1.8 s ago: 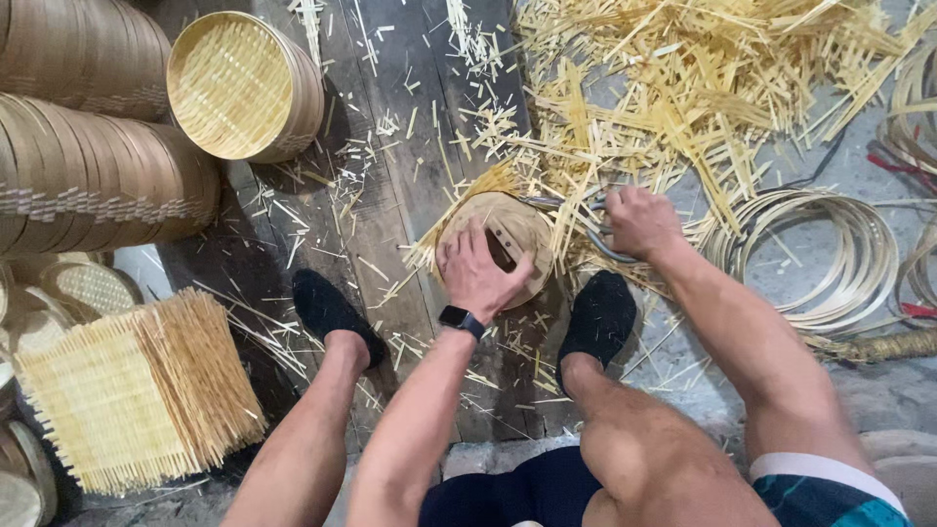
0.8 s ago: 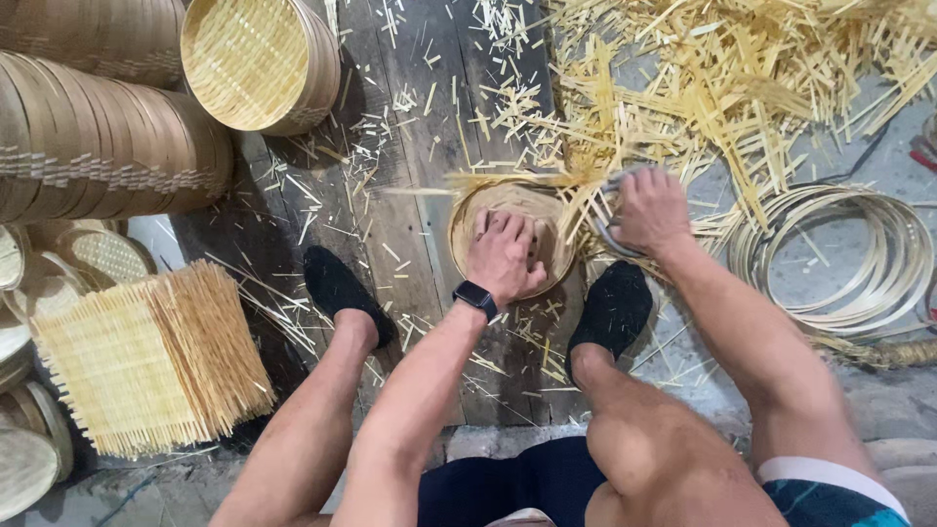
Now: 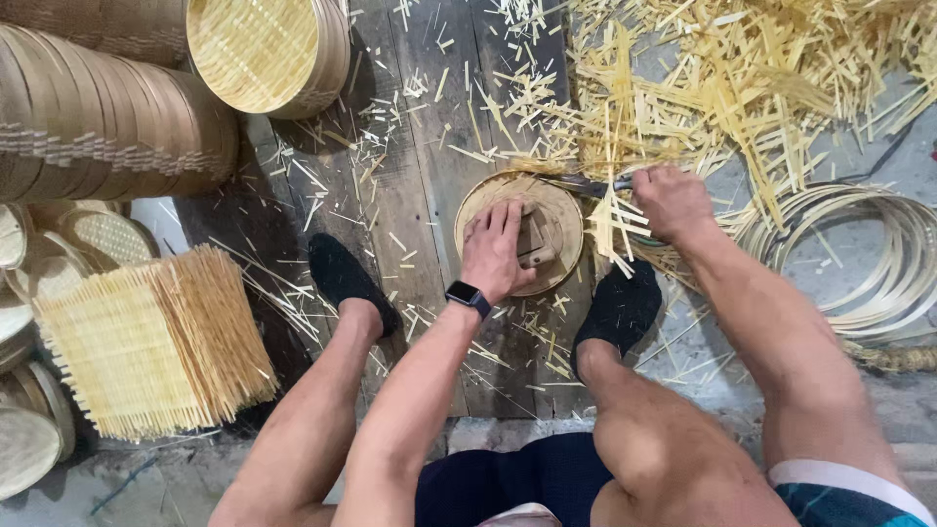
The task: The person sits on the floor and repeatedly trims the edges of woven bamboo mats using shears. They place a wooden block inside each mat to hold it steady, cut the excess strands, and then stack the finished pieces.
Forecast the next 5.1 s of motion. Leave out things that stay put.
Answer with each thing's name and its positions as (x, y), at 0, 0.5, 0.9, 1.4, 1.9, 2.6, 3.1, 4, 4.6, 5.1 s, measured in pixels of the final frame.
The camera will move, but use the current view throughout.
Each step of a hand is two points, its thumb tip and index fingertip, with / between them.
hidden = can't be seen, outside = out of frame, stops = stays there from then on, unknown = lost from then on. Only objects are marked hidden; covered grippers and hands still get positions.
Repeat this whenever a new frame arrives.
metal shears: (600, 186) (605, 193) (604, 194) (609, 202) (626, 177) (741, 139) stops
round wooden block with handle: (520, 234) (513, 232) (520, 235) (520, 235) (524, 235) (529, 251) (534, 254) (540, 230) (533, 229) (531, 231)
round woven bamboo tray: (520, 234) (517, 222) (522, 223) (513, 222) (520, 211) (558, 216) (562, 223) (514, 225) (503, 230) (507, 228)
left hand: (530, 277)/(519, 202) (544, 253)/(483, 193) (532, 267)/(502, 194) (537, 267)/(503, 194) (531, 276)/(523, 197) (523, 194)/(520, 190) (502, 190)/(495, 185) (496, 272)/(505, 272) (506, 278)/(516, 284) (525, 291)/(530, 292)
right hand: (636, 192)/(651, 189) (641, 196)/(647, 190) (627, 204)/(642, 194) (630, 211)/(647, 208) (644, 196)/(658, 200) (579, 227)/(588, 223) (584, 238)/(596, 233) (583, 259)/(576, 259) (573, 262)/(577, 270) (572, 264)/(578, 272)

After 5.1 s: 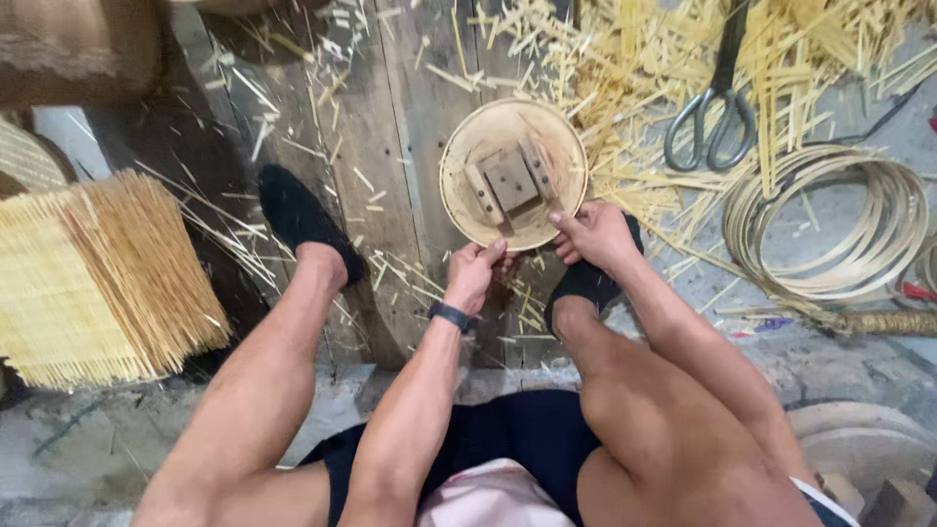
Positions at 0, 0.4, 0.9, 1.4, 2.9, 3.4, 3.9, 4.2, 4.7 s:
round wooden block with handle: (514, 174) (572, 167) (598, 160) (569, 212) (563, 159) (563, 159) (563, 159) (563, 159) hidden
round woven bamboo tray: (514, 174) outside hidden (817, 234) hidden hidden hidden hidden hidden
square woven bamboo mat: (51, 293) (51, 293) hidden hidden hidden hidden hidden hidden (600, 169)
left hand: (502, 240)/(507, 241) (517, 200)/(503, 181) (568, 145)/(560, 131) (457, 84)/(456, 105) (483, 127)/(469, 107) (481, 131)/(467, 83) (485, 135)/(470, 78) (489, 148)/(477, 85) (481, 253)/(505, 211)
right hand: (556, 214)/(561, 222) (571, 179)/(569, 156) (599, 175)/(583, 148) (603, 231)/(595, 185) (622, 195)/(615, 199) (604, 217)/(604, 212) (610, 218)/(611, 212) (608, 216)/(609, 212) (693, 136)/(663, 152)

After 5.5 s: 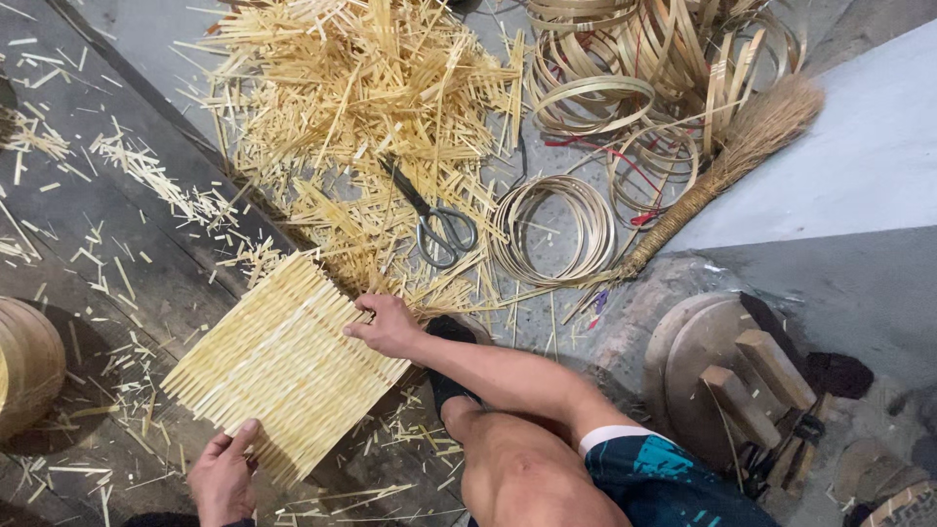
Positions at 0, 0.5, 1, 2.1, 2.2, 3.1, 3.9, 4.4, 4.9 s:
square woven bamboo mat: (288, 366) (272, 384) (255, 390) (261, 383) stops
thin bamboo hoop: hidden hidden hidden (545, 256) (555, 255) (631, 239) (313, 335) (311, 518) outside
left hand: (251, 424)/(242, 430) (246, 448)/(242, 448) (311, 466)/(317, 463) (392, 443)/(391, 433) (401, 440)/(400, 430) (406, 389)/(409, 375) (318, 379)/(345, 355) (263, 489)/(255, 461) (125, 516)/(260, 502)
right hand: (347, 330)/(360, 312) (336, 349)/(351, 336) (324, 351)/(339, 333) (552, 294)/(555, 288) (563, 288)/(569, 285) (617, 272)/(615, 265) (463, 366)/(458, 310) (298, 461)/(259, 465) outside

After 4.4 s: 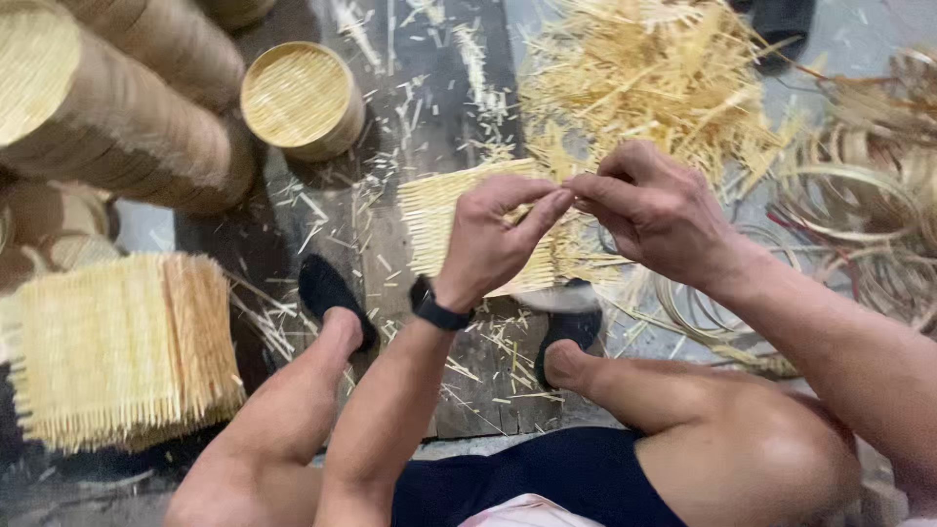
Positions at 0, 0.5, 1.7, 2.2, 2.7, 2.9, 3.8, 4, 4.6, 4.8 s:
thin bamboo hoop: (564, 249) (569, 310) (489, 213) (485, 213) (475, 207) (470, 215) (473, 222) (481, 227) (488, 232) (494, 228)
left hand: (564, 204)/(561, 191) (468, 174)/(508, 238) (404, 181)/(407, 213) (396, 179)/(401, 209) (411, 215)/(413, 220) (415, 227)/(409, 227) (420, 237)/(412, 233) (426, 237)/(420, 233) (436, 231)/(428, 233) (442, 224)/(428, 215)
right hand: (586, 208)/(576, 187) (485, 252)/(491, 227) (565, 145)/(541, 156) (545, 169)/(532, 147) (536, 194)/(538, 183) (521, 198)/(523, 187) (525, 207)/(530, 200) (539, 208)/(540, 203) (546, 214)/(551, 207) (534, 214)/(550, 179)

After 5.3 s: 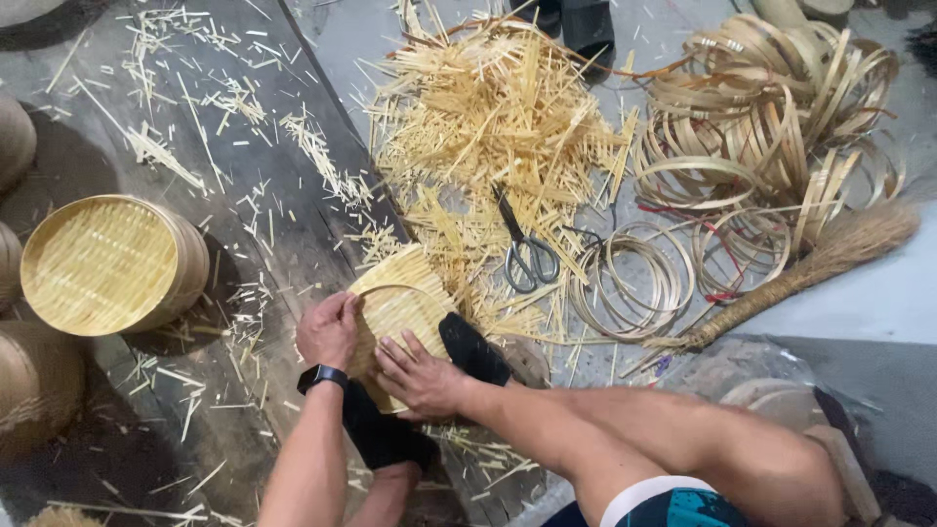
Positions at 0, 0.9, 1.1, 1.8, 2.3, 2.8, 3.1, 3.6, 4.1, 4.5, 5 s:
round wooden block with handle: hidden hidden hidden hidden hidden hidden hidden hidden (415, 300) (393, 335) (406, 352)
square woven bamboo mat: (398, 322) (391, 319) (389, 320) (390, 331) (382, 356) (388, 347) (391, 350) (398, 333) (377, 284) (393, 331) (413, 354)
thin bamboo hoop: (401, 346) (393, 346) (392, 346) (390, 348) (381, 354) (391, 345) (392, 349) (401, 334) (400, 299) (397, 337) (408, 352)
left hand: (353, 295)/(347, 292) (350, 297)/(344, 289) (351, 296)/(346, 288) (348, 300)/(349, 295) (348, 303)/(345, 306) (331, 335)/(320, 338) (331, 345)/(328, 354) (339, 332)/(338, 339) (378, 286)/(351, 271) (407, 386)/(410, 363) (334, 379)/(317, 369)
right hand: (396, 416)/(378, 368) (396, 413)/(370, 376) (393, 410)/(368, 378) (367, 362)/(363, 338) (364, 287)/(370, 297) (333, 311)/(347, 292) (330, 309)/(354, 301) (355, 299)/(362, 272) (610, 333)/(603, 320) (738, 307)/(708, 317) (422, 384)/(370, 340)

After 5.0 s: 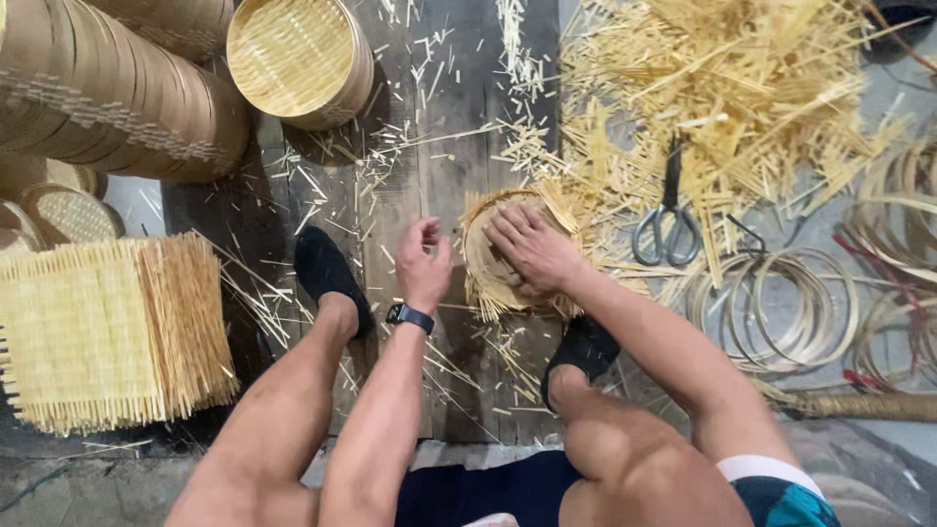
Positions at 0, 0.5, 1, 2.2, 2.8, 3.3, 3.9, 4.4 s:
metal shears: (669, 206) (669, 206) (660, 202) (632, 238) (603, 255) (578, 250) (576, 235) (577, 236)
round wooden block with handle: (515, 249) (509, 243) (519, 237) (495, 236) (492, 232) (499, 231) (500, 229) (504, 236)
square woven bamboo mat: (518, 252) (512, 246) (520, 240) (490, 240) (489, 237) (497, 235) stops
thin bamboo hoop: (517, 250) (510, 245) (520, 240) (492, 237) (491, 234) (499, 232) (500, 231) (504, 237)
left hand: (443, 237)/(434, 220) (398, 213)/(390, 206) (542, 274)/(487, 223) (516, 261)/(490, 211) (520, 243)/(453, 215) (533, 237)/(460, 224) (531, 241)/(463, 217) (533, 253)/(473, 211)
right hand: (514, 285)/(489, 221) (496, 273)/(493, 208) (638, 246)/(675, 230) (602, 261)/(608, 265) (595, 283)/(618, 284) (589, 275)/(604, 269) (583, 260)/(610, 250) (592, 249)/(610, 247)

